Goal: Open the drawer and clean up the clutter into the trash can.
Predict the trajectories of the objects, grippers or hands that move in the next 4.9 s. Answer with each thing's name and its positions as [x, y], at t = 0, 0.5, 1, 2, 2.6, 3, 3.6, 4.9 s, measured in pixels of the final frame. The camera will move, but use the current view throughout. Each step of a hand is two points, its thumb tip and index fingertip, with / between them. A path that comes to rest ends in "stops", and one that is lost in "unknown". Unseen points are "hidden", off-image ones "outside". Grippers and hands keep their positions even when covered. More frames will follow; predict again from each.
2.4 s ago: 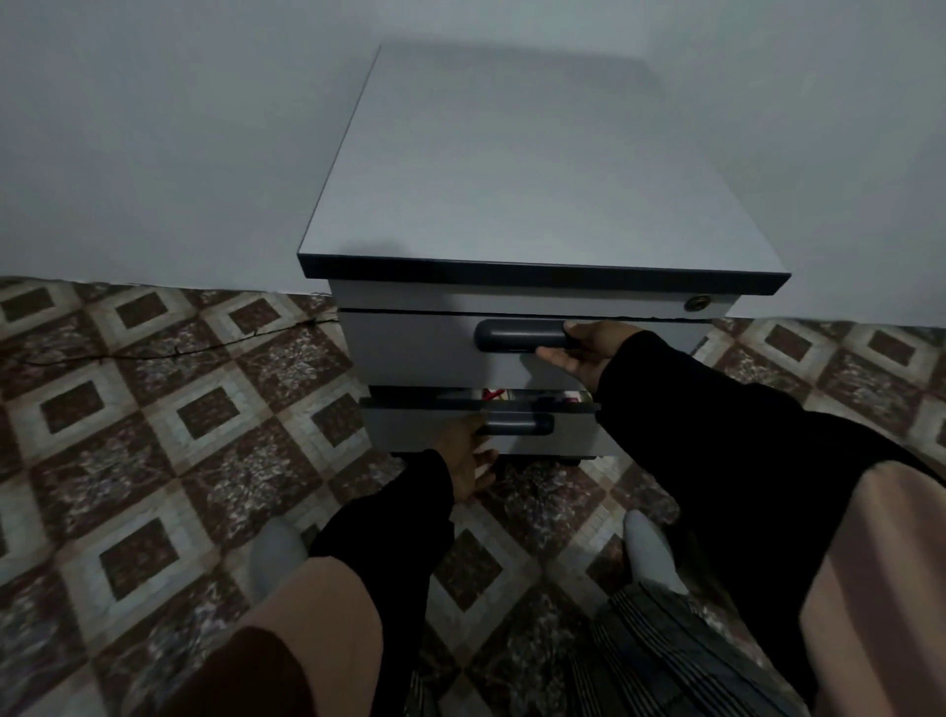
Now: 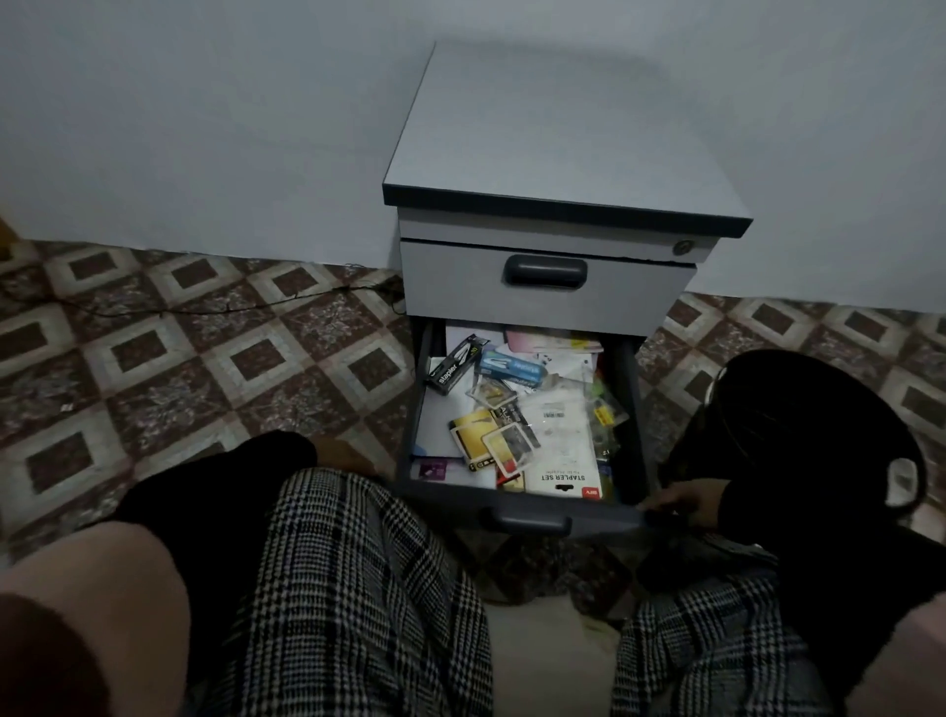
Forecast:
black trash can: [798, 444] [798, 444] [798, 444] [798, 444] [802, 435] [784, 434] [755, 434] [756, 436]
gold and black battery packaging: [494, 438] [494, 438] [494, 438] [494, 438] [494, 438] [494, 438] hidden [513, 451]

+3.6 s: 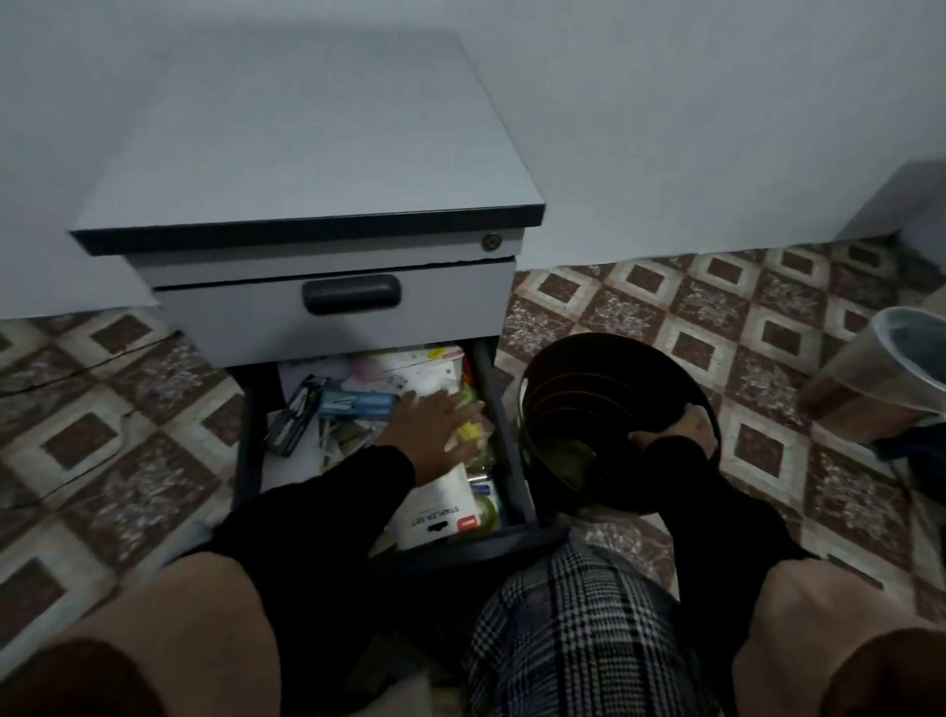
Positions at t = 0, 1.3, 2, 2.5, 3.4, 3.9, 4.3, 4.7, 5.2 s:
gold and black battery packaging: hidden [367, 501] [382, 500] [332, 489] [573, 465] hidden hidden hidden hidden
white stapler set packaging: [436, 500] [427, 472] [427, 465] [446, 457] [603, 467] hidden hidden hidden hidden
black stapler box with white card: [296, 414] [296, 414] [296, 414] [296, 414] [296, 414] [296, 414] [296, 414] [305, 423] [334, 453]
blue stapler box with clear wrapper: [358, 404] [358, 404] [358, 404] [358, 404] [358, 404] [358, 404] [358, 404] [358, 417] [437, 431]
left hand: [491, 439]/[482, 398] [347, 519]/[322, 500] [375, 519]/[339, 496] [322, 491]/[313, 485] [538, 396]/[519, 398] [333, 435]/[312, 422] [316, 470]/[288, 408] [304, 450]/[304, 419] [344, 490]/[312, 467]
right hand: [632, 433]/[682, 407] [412, 488]/[487, 457] [419, 483]/[454, 469] [446, 459]/[474, 439] [635, 413]/[655, 402] [466, 434]/[480, 417] [397, 440]/[400, 393] [368, 443]/[375, 403] [434, 447]/[466, 429]

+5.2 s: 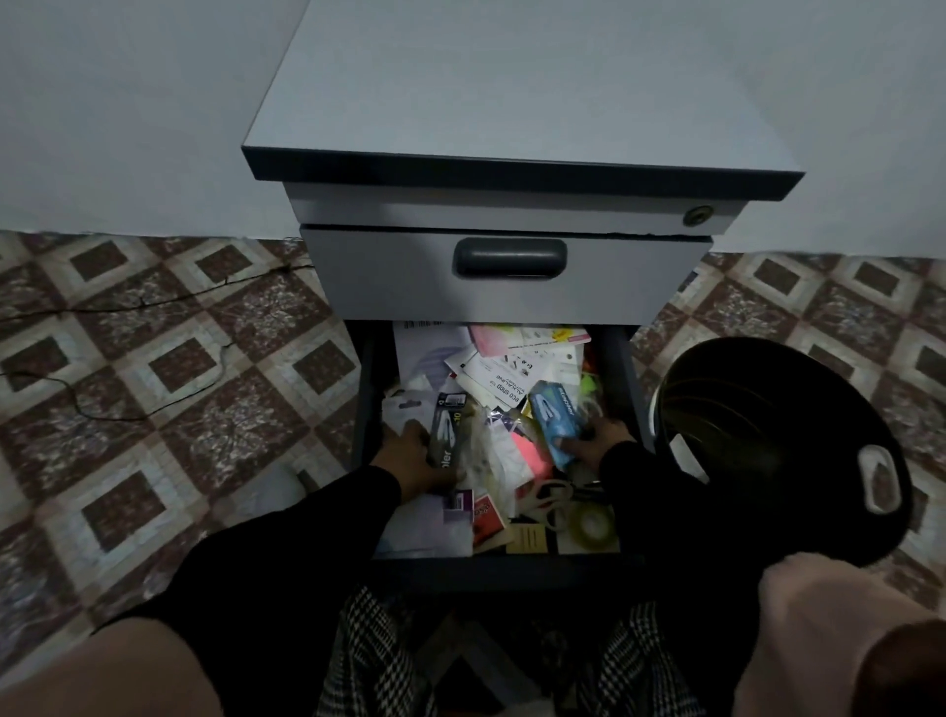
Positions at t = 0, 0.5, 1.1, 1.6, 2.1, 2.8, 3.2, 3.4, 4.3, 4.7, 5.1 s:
black stapler box with white card: [445, 429] [438, 429] [428, 415] [511, 355] [697, 403] [721, 451] [733, 477] stops
blue stapler box with clear wrapper: [556, 423] [538, 445] [522, 456] [591, 418] [773, 421] [722, 458] [697, 477] stops
grey backing card with barcode: hidden hidden hidden hidden [438, 427] [423, 429] [415, 429] [408, 436] [451, 479] [449, 461] [442, 454]
purple and white packet: [448, 520] [448, 520] [448, 520] [448, 520] [448, 520] [448, 520] [448, 520] [448, 520] [505, 437] [525, 428] [518, 441]
left hand: [458, 473]/[422, 440] [453, 465]/[421, 440] [444, 450]/[426, 422] [551, 414]/[525, 390] [787, 390]/[720, 372] [561, 407]/[537, 384] [446, 462]/[407, 417] [443, 502]/[421, 415] [441, 493]/[405, 419] [436, 465]/[416, 449] [427, 461]/[415, 447]
right hand: [555, 442]/[585, 425] [543, 465]/[612, 428] [533, 461]/[566, 452] [615, 439]/[637, 439] [829, 432]/[852, 437] [644, 426]/[670, 417] [550, 475]/[562, 433] [526, 490]/[516, 436] [541, 432]/[546, 446] [552, 449]/[582, 451] [544, 457]/[588, 447]

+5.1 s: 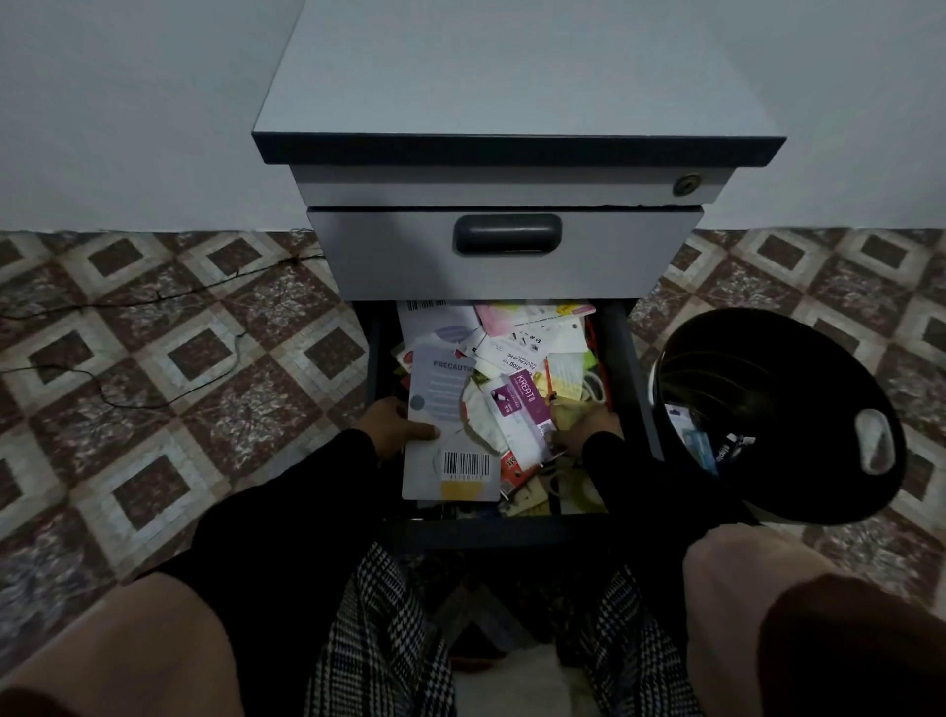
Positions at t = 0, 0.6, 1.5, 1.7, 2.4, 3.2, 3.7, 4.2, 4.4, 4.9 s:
grey backing card with barcode: [448, 424] [445, 421] [724, 385] [760, 392] [729, 428] hidden hidden hidden hidden hidden
purple and white packet: [522, 415] [548, 399] [758, 389] [790, 411] [697, 429] stops
pink stapler set packaging: [534, 316] [534, 316] [534, 316] [534, 316] [534, 316] [534, 316] [533, 318] [535, 341] [541, 376] [546, 432]
spoon packaging with red label: hidden hidden hidden hidden hidden [470, 431] [467, 438] [452, 428] [455, 432] [450, 471]
left hand: [434, 432]/[423, 420] [435, 419]/[429, 403] [712, 369]/[689, 358] [757, 371]/[735, 372] [668, 387]/[653, 385] [454, 432]/[438, 408] [482, 389]/[437, 328] [465, 434]/[451, 377] [481, 451]/[467, 394] [473, 414]/[475, 385]
right hand: [546, 428]/[589, 418] [588, 416]/[591, 405] [860, 410]/[871, 412] [904, 422]/[923, 419] [771, 412]/[778, 414] [563, 435]/[569, 415] [530, 405]/[522, 322] [543, 424]/[522, 364] [556, 467]/[530, 403] [554, 437]/[576, 428]

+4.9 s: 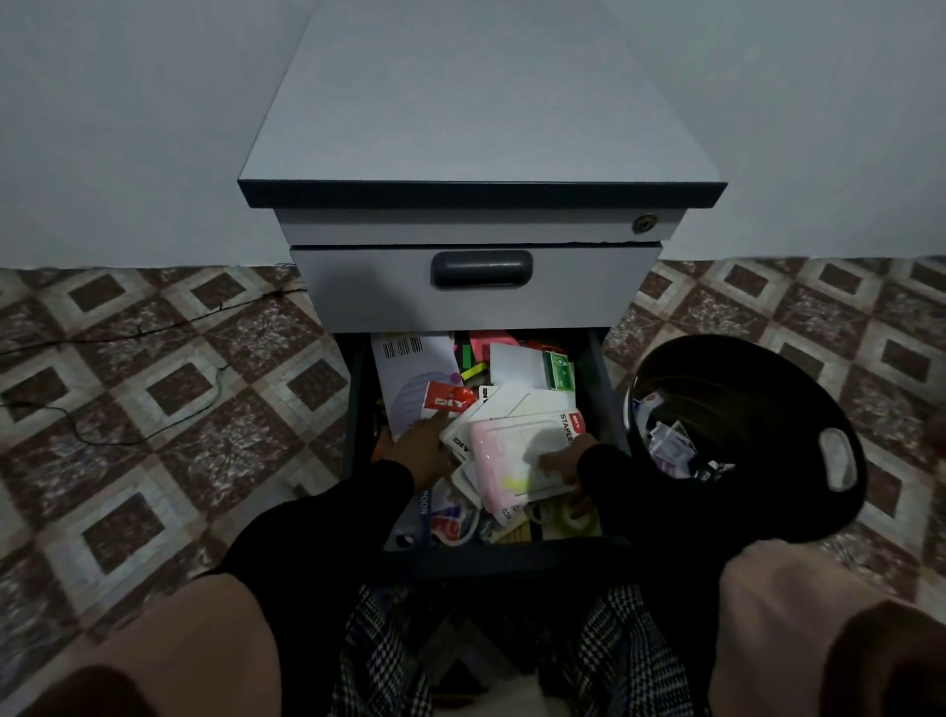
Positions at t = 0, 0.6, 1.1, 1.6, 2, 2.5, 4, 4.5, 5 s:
pink stapler set packaging: [526, 458] [508, 456] [537, 445] [668, 406] [765, 444] [711, 475] hidden hidden hidden
white printed card: [476, 421] [461, 411] [435, 431] [575, 387] [720, 449] [677, 450] hidden hidden hidden
spoon packaging with red label: [436, 466] [436, 466] [436, 466] [436, 466] [436, 466] [436, 466] [434, 455] [417, 431] [425, 422]
flattened white carton: hidden hidden [507, 468] [507, 468] [507, 468] [507, 468] [527, 459] [523, 462] [525, 444]
left hand: [454, 442]/[456, 413] [451, 455]/[443, 437] [436, 448]/[424, 426] [570, 396]/[564, 358] [707, 416]/[678, 372] [554, 414]/[537, 382] [426, 480]/[373, 442] [410, 459]/[398, 452] [407, 441]/[395, 413]
right hand: [533, 463]/[556, 453] [509, 458]/[527, 446] [547, 448]/[556, 439] [681, 403]/[687, 398] [799, 408]/[822, 397] [684, 402]/[699, 387] [561, 445]/[547, 448] [544, 456]/[507, 402] [568, 429]/[548, 428]

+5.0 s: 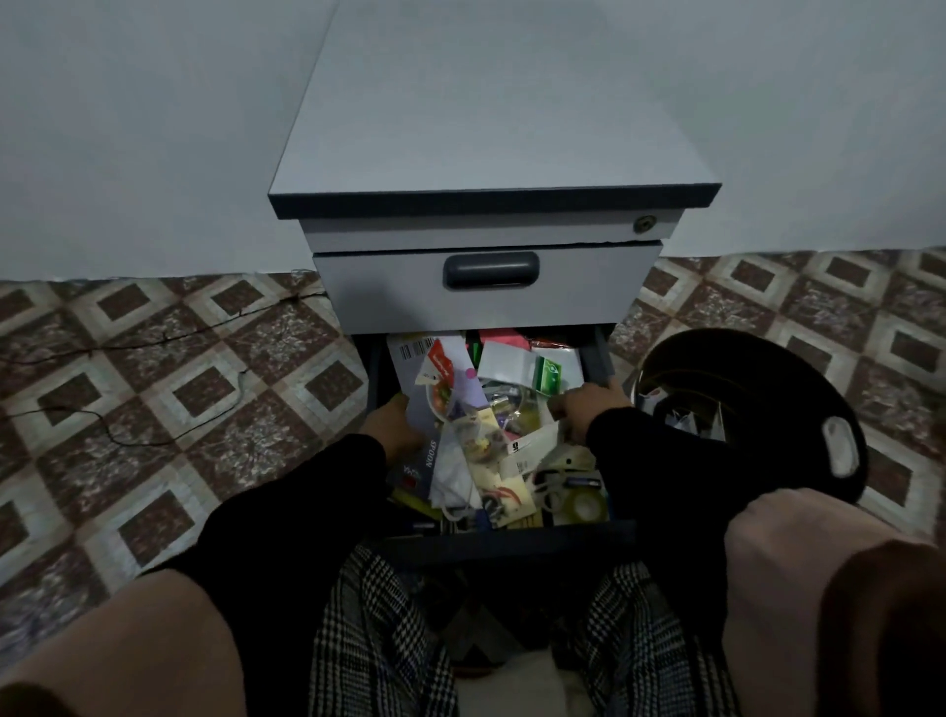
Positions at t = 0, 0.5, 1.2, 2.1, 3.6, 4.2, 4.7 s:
spoon packaging with red label: [440, 414] [499, 391] [696, 428] [663, 421] stops
flattened white carton: [535, 436] [619, 398] [762, 434] hidden hidden hidden hidden
lavender backing card with barcode: [424, 362] [424, 362] [424, 362] [424, 362] [442, 378] [432, 389] [425, 388]
yellow blister card with wrapper: [497, 476] [497, 476] [497, 476] [497, 476] [486, 464] [533, 433] [549, 429]
left hand: [424, 434]/[411, 408] [488, 408]/[469, 378] [709, 397]/[672, 362] [446, 440]/[426, 434] [430, 392]/[433, 399] [417, 415]/[413, 411] [400, 398]/[398, 398]
right hand: [576, 420]/[557, 420] [640, 415]/[644, 403] [797, 413]/[823, 418] [563, 430]/[577, 425] [480, 479]/[517, 431] [542, 440]/[553, 432] [553, 427]/[568, 422]

